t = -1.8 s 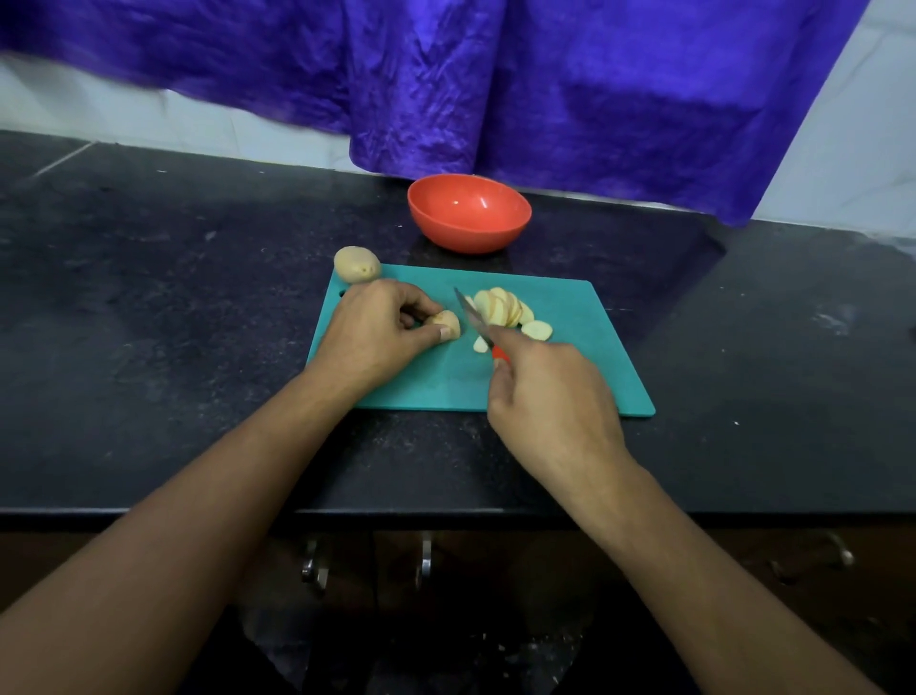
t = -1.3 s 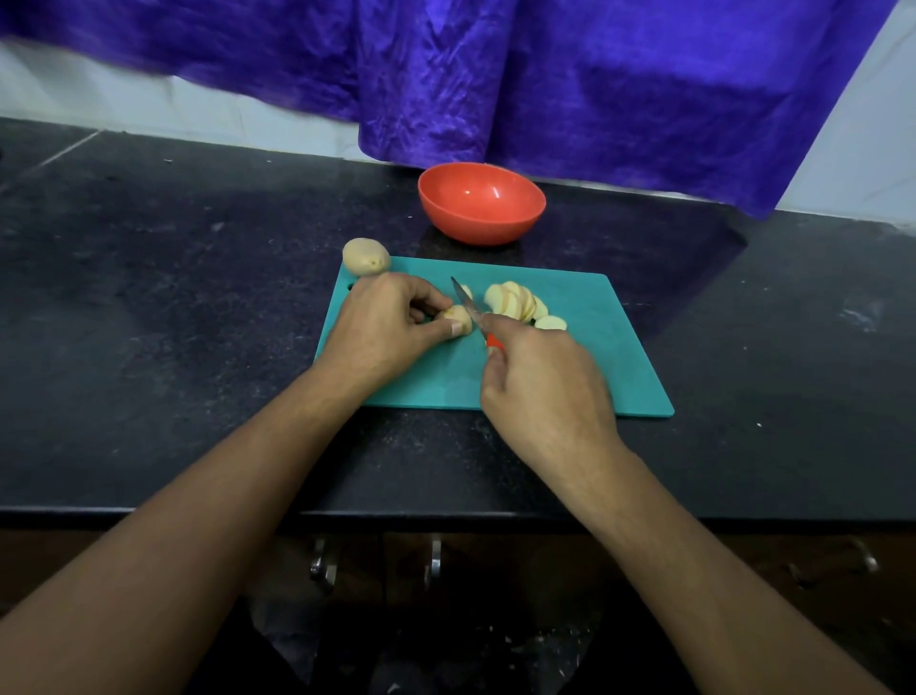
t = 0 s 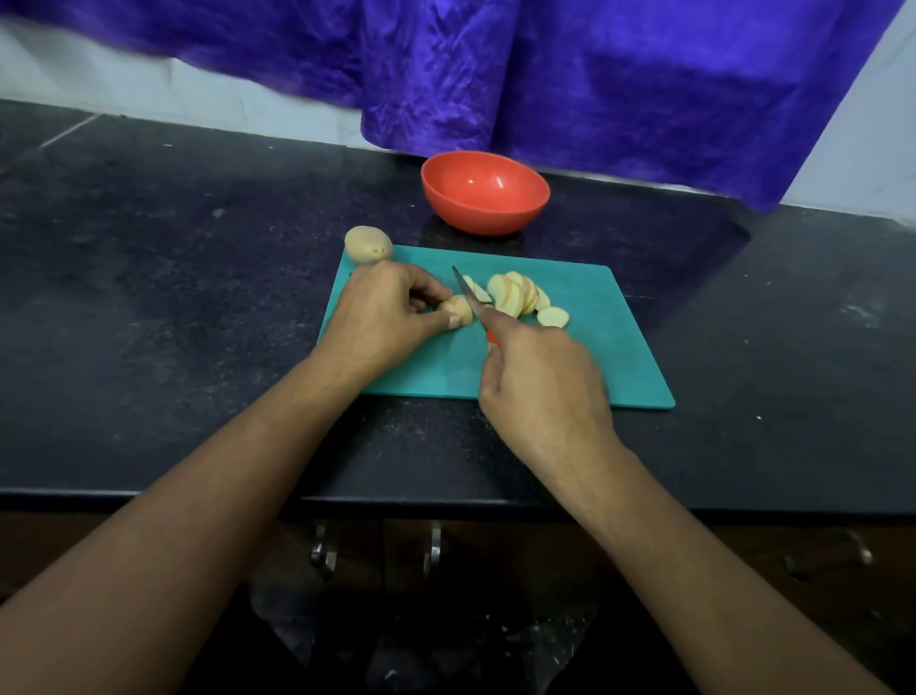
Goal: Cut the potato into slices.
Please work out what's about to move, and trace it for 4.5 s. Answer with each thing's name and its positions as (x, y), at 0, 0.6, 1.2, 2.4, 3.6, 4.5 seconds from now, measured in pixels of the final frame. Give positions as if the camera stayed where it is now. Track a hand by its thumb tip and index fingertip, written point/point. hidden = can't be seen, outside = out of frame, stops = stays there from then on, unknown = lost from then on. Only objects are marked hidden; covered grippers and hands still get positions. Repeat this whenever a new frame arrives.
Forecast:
right hand: (493, 339)/(478, 286) (507, 327)/(488, 282) (491, 331)/(473, 286) (489, 325)/(471, 280) (479, 329)/(463, 279) (497, 335)/(479, 283)

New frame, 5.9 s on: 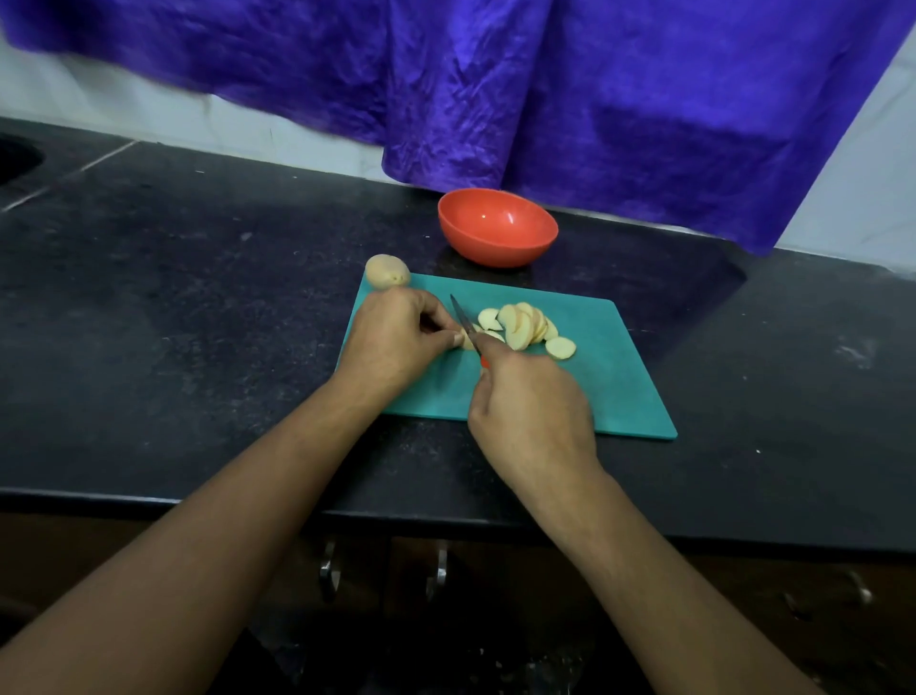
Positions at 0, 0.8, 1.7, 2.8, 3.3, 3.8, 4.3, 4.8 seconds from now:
knife with orange handle: (472, 338) (496, 354) (474, 346) (489, 360) (490, 352) (487, 354) (497, 363) (474, 352)
right hand: (486, 364)/(472, 312) (510, 378)/(495, 325) (487, 380)/(479, 327) (497, 377)/(486, 332) (499, 375)/(490, 325) (493, 382)/(488, 330) (508, 384)/(495, 335) (486, 392)/(480, 332)

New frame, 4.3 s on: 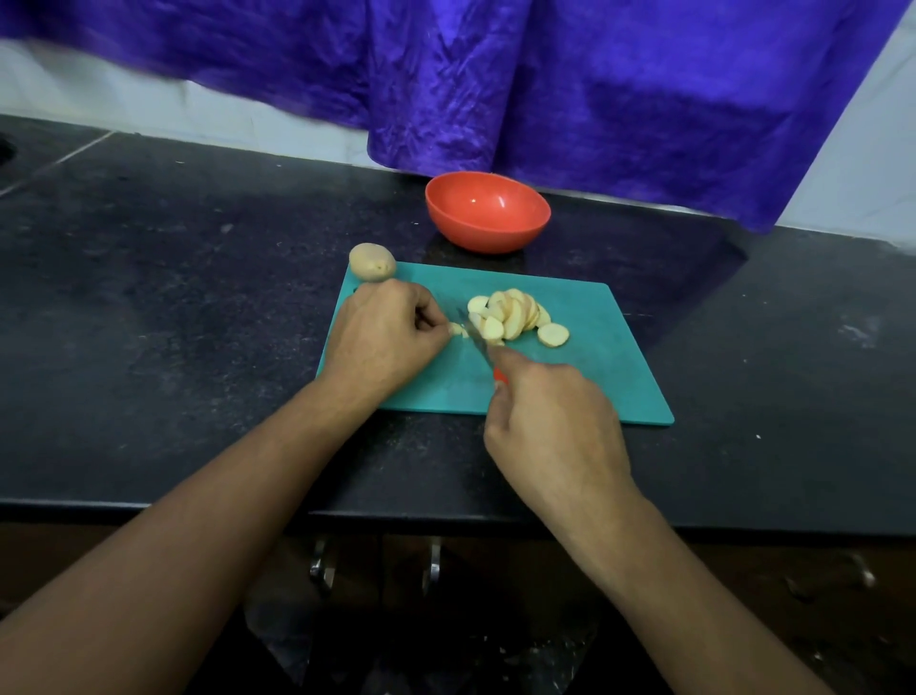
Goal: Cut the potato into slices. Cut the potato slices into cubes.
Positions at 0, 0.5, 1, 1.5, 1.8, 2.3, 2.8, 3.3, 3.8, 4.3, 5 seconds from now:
knife with orange handle: (485, 353) (462, 341) (467, 341) (457, 346) (500, 351) (570, 332) (594, 333) (596, 340) (604, 340) (626, 351) (624, 356)
pile of potato slices: (510, 314) (510, 314) (510, 314) (510, 314) (510, 314) (510, 314) (520, 310) (512, 316) (476, 312) (442, 317) (442, 317)
left hand: (447, 321)/(441, 329) (440, 323)/(441, 331) (436, 325)/(438, 331) (435, 324)/(437, 332) (421, 326)/(438, 309) (468, 329)/(471, 310) (517, 316)/(522, 286) (530, 335)/(532, 316) (500, 327)/(507, 295) (549, 314)/(556, 300) (558, 319)/(540, 309)
right hand: (497, 374)/(483, 323) (475, 382)/(467, 320) (479, 368)/(466, 313) (472, 386)/(462, 326) (515, 368)/(500, 328) (583, 350)/(571, 311) (606, 349)/(596, 314) (608, 354)/(595, 321) (615, 349)/(605, 317) (634, 360)/(622, 332) (634, 369)/(621, 337)

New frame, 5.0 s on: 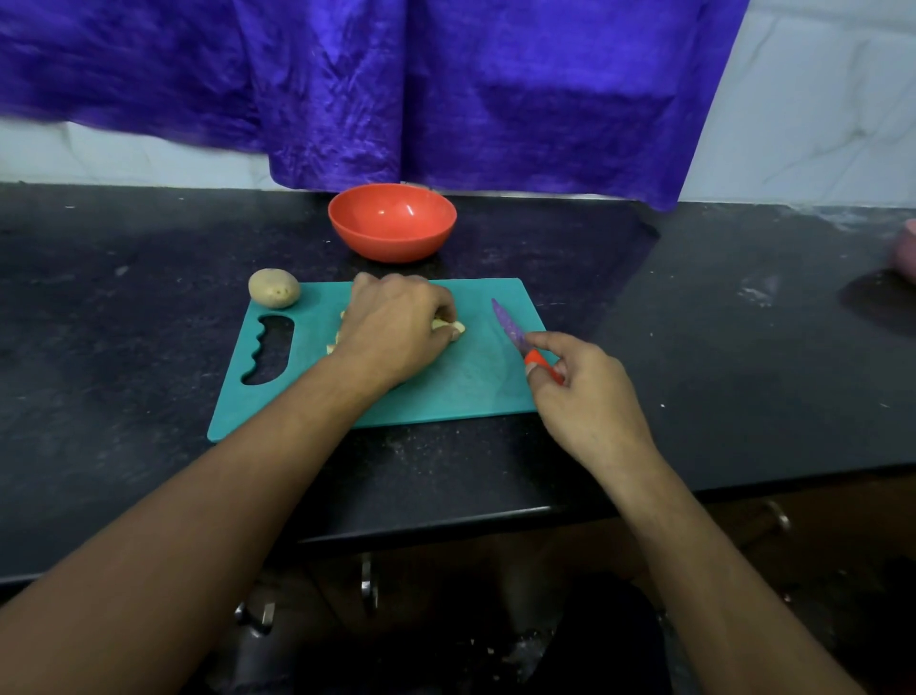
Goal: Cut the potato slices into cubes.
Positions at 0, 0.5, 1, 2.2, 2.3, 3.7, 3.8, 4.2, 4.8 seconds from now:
knife with orange handle: (525, 348) (521, 346) (518, 351) (485, 341) (482, 337) (498, 354) (500, 341) (475, 345) (479, 356)
small stack of potato slices: (451, 328) (465, 333) (443, 333) (469, 328) (468, 330) (462, 332) (468, 330) stops
left hand: (464, 320)/(448, 312) (480, 334)/(464, 320) (426, 327)/(426, 320) (463, 322)/(451, 319) stops
right hand: (535, 359)/(522, 330) (530, 356)/(519, 324) (527, 362)/(515, 331) (502, 358)/(485, 315) (497, 364)/(485, 319) (511, 364)/(493, 329) (508, 352)/(495, 308) (489, 357)/(472, 319) (494, 379)/(475, 341)

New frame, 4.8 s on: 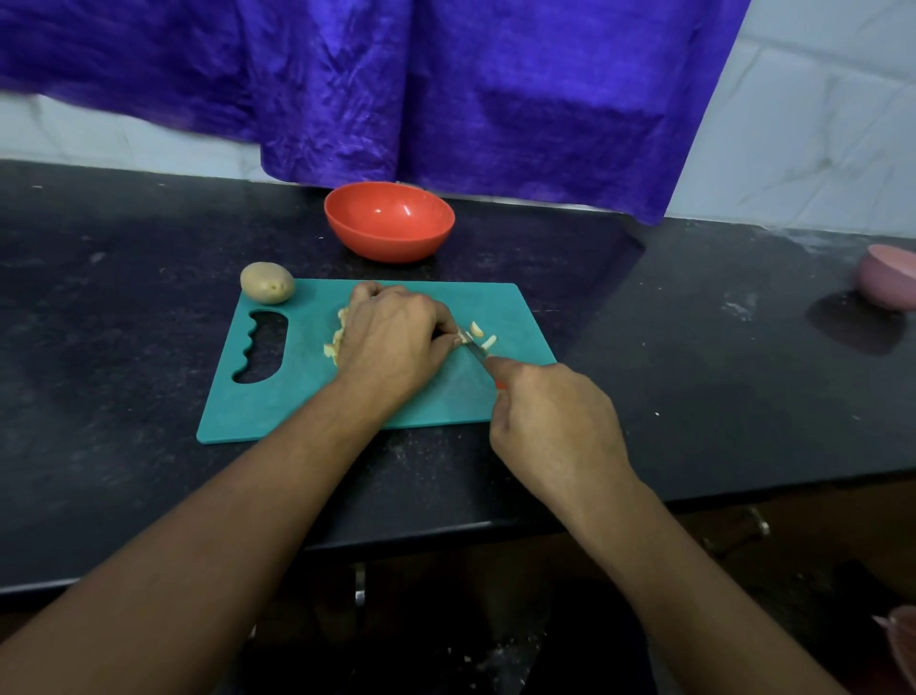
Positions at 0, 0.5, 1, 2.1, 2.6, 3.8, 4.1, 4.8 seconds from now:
knife with orange handle: (484, 360) (475, 354) (475, 355) (465, 349) (509, 350) (524, 351) (508, 326) (508, 318)
left hand: (459, 325)/(448, 324) (456, 328)/(446, 327) (456, 327)/(449, 323) (444, 328)/(441, 325) (447, 327)/(441, 320) (445, 309)/(479, 311) (446, 312)/(467, 305) (454, 330)/(462, 309)
right hand: (500, 384)/(479, 345) (488, 361)/(468, 321) (491, 381)/(473, 331) (481, 374)/(464, 327) (523, 361)/(508, 322) (534, 362)/(523, 326) (519, 350)/(518, 330) (493, 339)/(500, 339)

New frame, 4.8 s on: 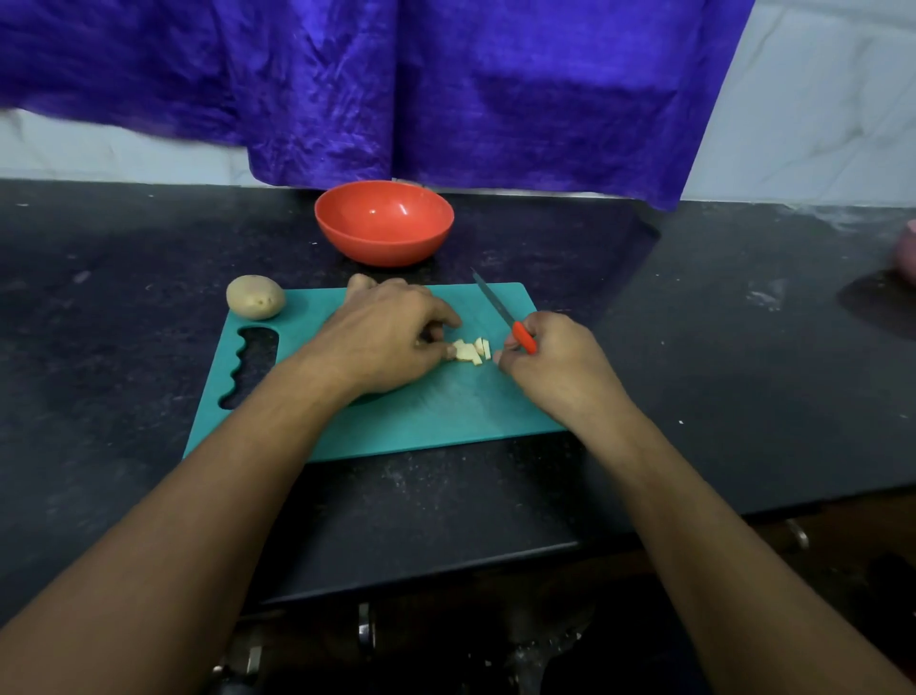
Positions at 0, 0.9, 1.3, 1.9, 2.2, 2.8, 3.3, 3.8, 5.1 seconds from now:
knife with orange handle: (514, 324) (481, 310) (499, 306) (540, 344) (510, 360) (491, 356) (509, 383) (491, 361) (541, 365)
left hand: (455, 340)/(464, 316) (464, 354)/(446, 347) (474, 345)/(465, 309) (497, 347)/(478, 328) (476, 343)/(470, 323) (485, 338)/(473, 327) (480, 339)/(471, 324) (474, 338)/(461, 326) (446, 328)/(444, 316)
right hand: (498, 347)/(506, 347) (483, 338)/(479, 342) (498, 323)/(498, 333) (550, 368)/(533, 345) (525, 384)/(506, 323) (510, 394)/(501, 331) (531, 411)/(511, 349) (510, 387)/(488, 325) (568, 391)/(542, 346)

